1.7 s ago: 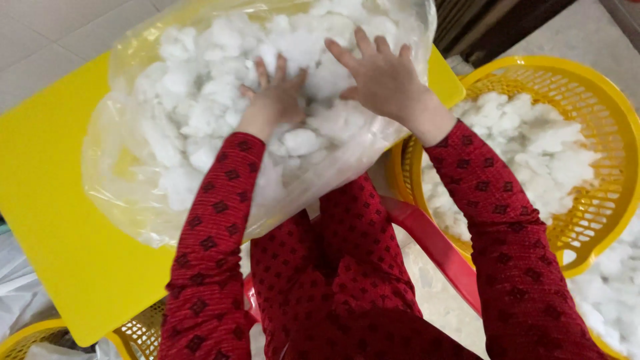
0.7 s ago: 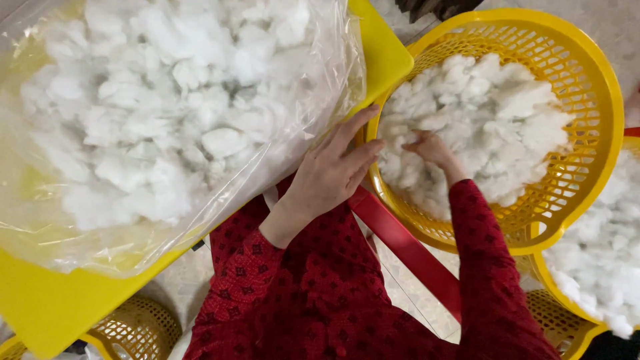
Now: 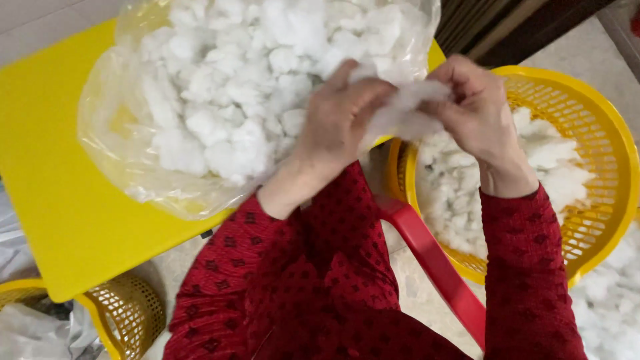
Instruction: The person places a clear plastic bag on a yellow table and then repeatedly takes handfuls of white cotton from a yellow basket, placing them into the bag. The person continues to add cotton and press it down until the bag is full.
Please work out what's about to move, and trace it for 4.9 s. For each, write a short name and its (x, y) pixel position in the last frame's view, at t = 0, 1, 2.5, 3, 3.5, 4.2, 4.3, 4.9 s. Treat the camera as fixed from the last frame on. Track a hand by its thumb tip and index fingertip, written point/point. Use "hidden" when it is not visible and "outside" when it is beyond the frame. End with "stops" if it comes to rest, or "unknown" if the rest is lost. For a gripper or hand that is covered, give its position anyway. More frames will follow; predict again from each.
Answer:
small tuft of white cotton: (405, 108) (350, 89) hidden hidden hidden hidden hidden hidden
handful of white cotton: hidden hidden (500, 171) (448, 113) (318, 108) hidden hidden hidden
left hand: (378, 100)/(384, 89) (313, 122)/(321, 60) (504, 179)/(507, 144) (400, 107)/(423, 81) (304, 110)/(300, 57) (374, 136)/(397, 74) (467, 183)/(491, 133) (477, 208)/(494, 185)
right hand: (421, 104)/(429, 91) (394, 80)/(390, 74) (510, 189)/(503, 175) (477, 107)/(472, 95) (333, 133)/(322, 95) (458, 138)/(452, 45) (530, 145)/(530, 83) (527, 164)/(572, 146)

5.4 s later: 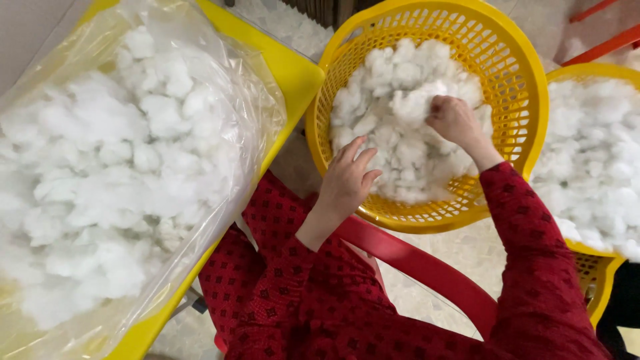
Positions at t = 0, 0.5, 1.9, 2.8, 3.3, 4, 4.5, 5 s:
large clump of white cotton: (420, 104) (357, 79) (80, 224) (166, 199) (141, 194) (106, 193) (64, 202) hidden
left hand: (378, 173)/(374, 151) (334, 144)/(294, 98) outside (165, 251)/(177, 229) (93, 295)/(69, 235) (30, 221)/(21, 236) outside (157, 268)/(155, 229)
right hand: (431, 120)/(437, 114) (413, 88)/(397, 67) (188, 183)/(178, 172) (204, 221)/(189, 202) (168, 150)/(162, 144) (166, 119)/(172, 115) (171, 154)/(166, 138) (229, 181)/(214, 157)

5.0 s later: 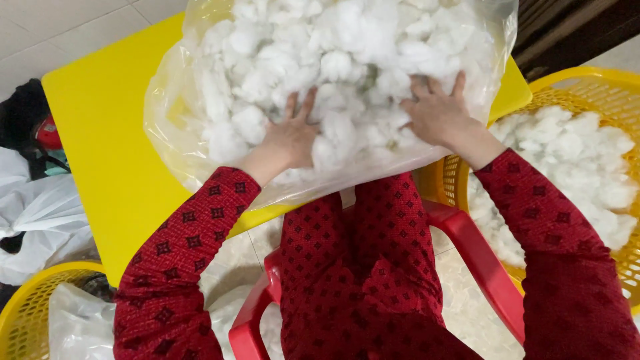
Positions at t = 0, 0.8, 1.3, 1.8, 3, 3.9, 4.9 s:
left hand: (310, 163)/(322, 131) (332, 91)/(335, 36) (291, 118)/(305, 96) (366, 183)/(372, 119) (524, 257)/(545, 231) (593, 199)/(587, 186) (302, 161)/(308, 113)
right hand: (402, 131)/(399, 103) (375, 61)/(365, 45) (422, 106)/(419, 96) (391, 163)/(385, 112) (501, 222)/(504, 203) (635, 200)/outside (344, 148)/(324, 96)

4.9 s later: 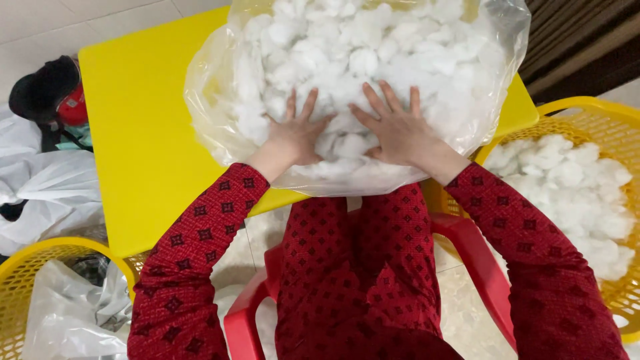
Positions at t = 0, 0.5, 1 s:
left hand: (320, 166)/(332, 118) (312, 185)/(309, 149) (288, 177)/(290, 175)
right hand: (364, 158)/(351, 103) (352, 144)/(331, 89) (322, 167)/(305, 149)

